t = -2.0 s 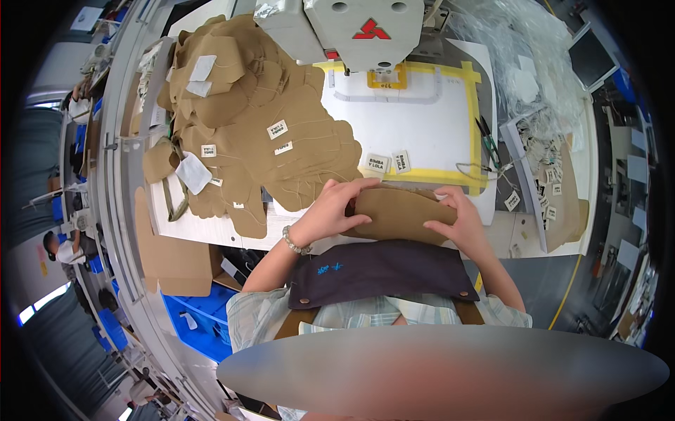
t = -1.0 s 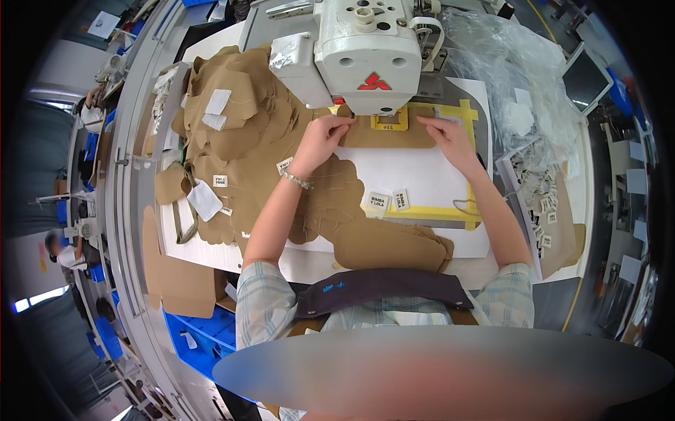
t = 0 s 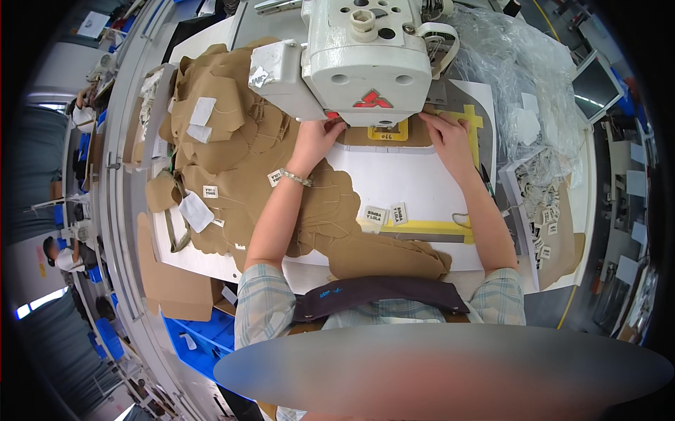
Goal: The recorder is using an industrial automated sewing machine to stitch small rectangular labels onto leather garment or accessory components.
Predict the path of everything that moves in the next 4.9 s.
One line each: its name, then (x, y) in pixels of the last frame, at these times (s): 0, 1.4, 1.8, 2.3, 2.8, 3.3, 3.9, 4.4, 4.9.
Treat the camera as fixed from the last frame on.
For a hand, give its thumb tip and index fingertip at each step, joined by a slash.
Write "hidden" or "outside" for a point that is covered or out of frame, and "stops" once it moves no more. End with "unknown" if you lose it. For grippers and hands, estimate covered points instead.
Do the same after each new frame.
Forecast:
left hand: (342, 125)/(340, 117) (345, 159)/(341, 127) (354, 171)/(346, 132) stops
right hand: (430, 124)/(422, 115) (431, 144)/(433, 121) (426, 163)/(433, 136) stops

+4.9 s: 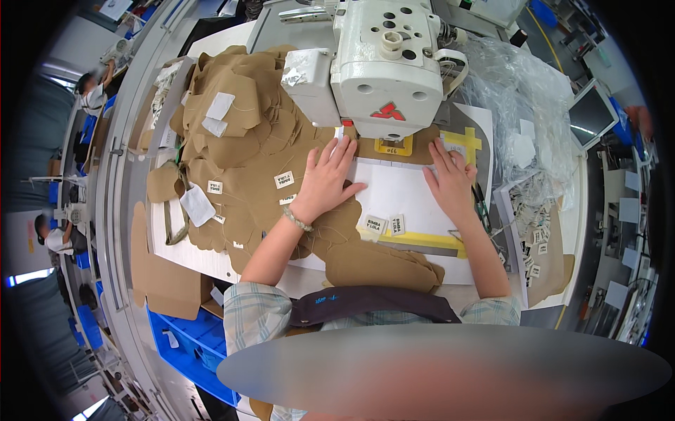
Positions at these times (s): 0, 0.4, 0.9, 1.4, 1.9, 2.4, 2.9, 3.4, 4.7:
small white printed label: (398, 225) (398, 225) (398, 225) (398, 225) (404, 200) (410, 171) (398, 142) hidden (391, 143)
left hand: (362, 183)/(352, 142) (364, 185)/(353, 142) (363, 184)/(351, 141) (378, 227)/(382, 214) (395, 222)/(399, 218) (411, 179)/(404, 172) (393, 212)/(401, 176) (376, 175)/(387, 144) (363, 166)/(371, 143)
right hand: (427, 171)/(433, 146) (428, 171)/(433, 146) (429, 171)/(433, 146) (429, 173)/(434, 151) (429, 200)/(430, 183) (418, 178)/(417, 174) (404, 142)/(406, 133) (396, 142)/(399, 139) (407, 159)/(394, 146)

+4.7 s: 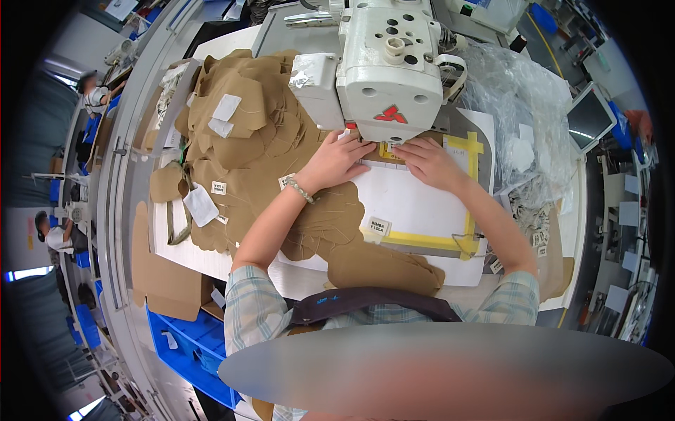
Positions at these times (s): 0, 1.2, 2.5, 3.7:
right hand: (409, 164)/(396, 151) (409, 162)/(394, 149) (405, 176)/(399, 164) (403, 176)/(397, 164)

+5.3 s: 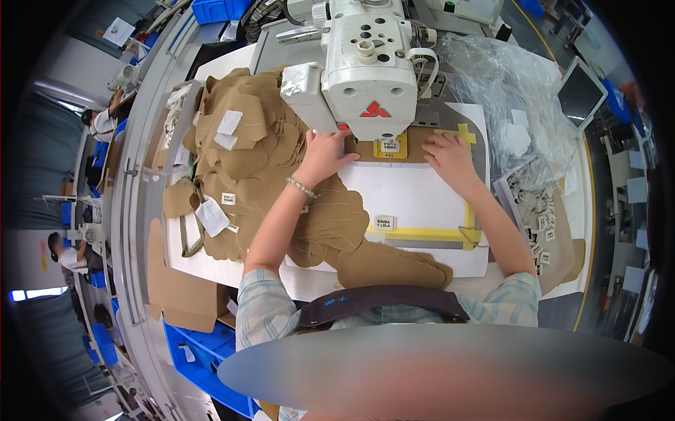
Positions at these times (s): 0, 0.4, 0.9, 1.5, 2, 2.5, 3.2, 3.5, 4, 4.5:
tan leather panel: (390, 148) (391, 147) (389, 147) (383, 170) (379, 168) (323, 172) (297, 180) stops
small white printed label: (390, 144) (391, 143) (390, 144) (384, 173) (378, 173) (324, 175) (298, 184) stops
green-handled thread snips: hidden hidden (479, 202) (479, 202) (480, 210) (384, 169) (377, 157) (443, 167) (473, 186) (477, 193)
left hand: (351, 152)/(350, 136) (364, 151)/(350, 146) (365, 152)/(362, 143) (355, 185)/(363, 180) (348, 183)/(353, 175) (299, 197)/(305, 185) (275, 200)/(273, 183) (276, 191)/(270, 175) (383, 195)/(391, 183) (396, 193)/(398, 174)
right hand: (428, 157)/(427, 149) (424, 146)/(428, 142) (408, 148)/(413, 131) (423, 183)/(428, 166) (479, 213)/(485, 209) (390, 178)/(388, 162) (391, 165)/(381, 149) (442, 175)/(443, 155) (471, 188)/(476, 169) (410, 187)/(415, 175)

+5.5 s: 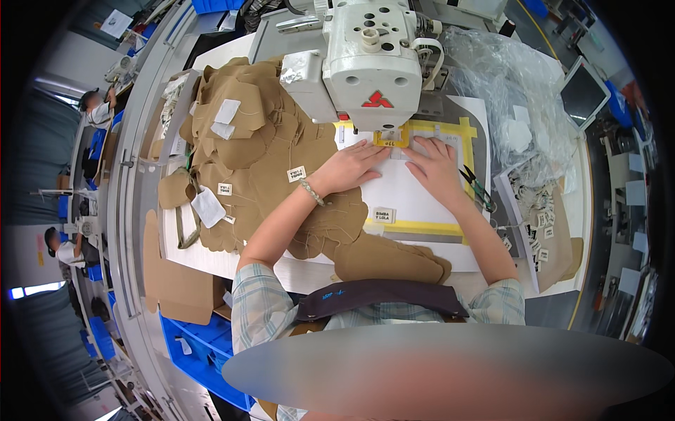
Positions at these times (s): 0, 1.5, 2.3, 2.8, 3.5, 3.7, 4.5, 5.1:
tan leather panel: (390, 262) (390, 262) (390, 262) (390, 262) (397, 268) (397, 267) (390, 252) (387, 186)
left hand: (377, 176)/(389, 151) (379, 178)/(388, 149) (373, 196)/(382, 170) (380, 261)/(385, 250) (373, 260)/(388, 249) (375, 259)/(388, 249) (365, 228)/(361, 217) (370, 173)/(374, 149)
right hand: (411, 165)/(407, 152) (413, 166)/(402, 152) (419, 190)/(410, 171) (419, 268)/(416, 254) (422, 269)/(416, 255) (422, 271)/(415, 256) (425, 259)/(429, 247) (428, 198)/(429, 172)

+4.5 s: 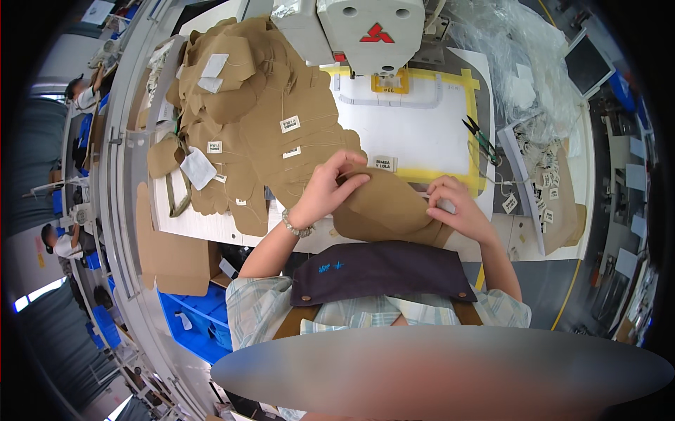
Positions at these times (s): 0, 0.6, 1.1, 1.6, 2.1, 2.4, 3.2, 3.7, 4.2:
tan leather panel: (393, 202) (389, 130) (397, 132) (375, 114) (381, 118) (381, 114) (387, 107) (389, 87) (389, 88)
left hand: (365, 178)/(360, 166) (369, 121)/(372, 97) (383, 135)/(401, 126) (353, 113)/(362, 106) (351, 116)/(361, 107) (346, 111)/(353, 102) (350, 109)/(356, 99) (346, 86)/(347, 83) (345, 88)/(341, 80)
right hand: (429, 213)/(433, 200) (431, 148)/(431, 122) (403, 151)/(394, 119) (420, 137)/(420, 122) (415, 154)/(404, 137) (422, 131)/(415, 114) (435, 115)/(422, 100) (433, 85)/(425, 73) (434, 89)/(427, 76)

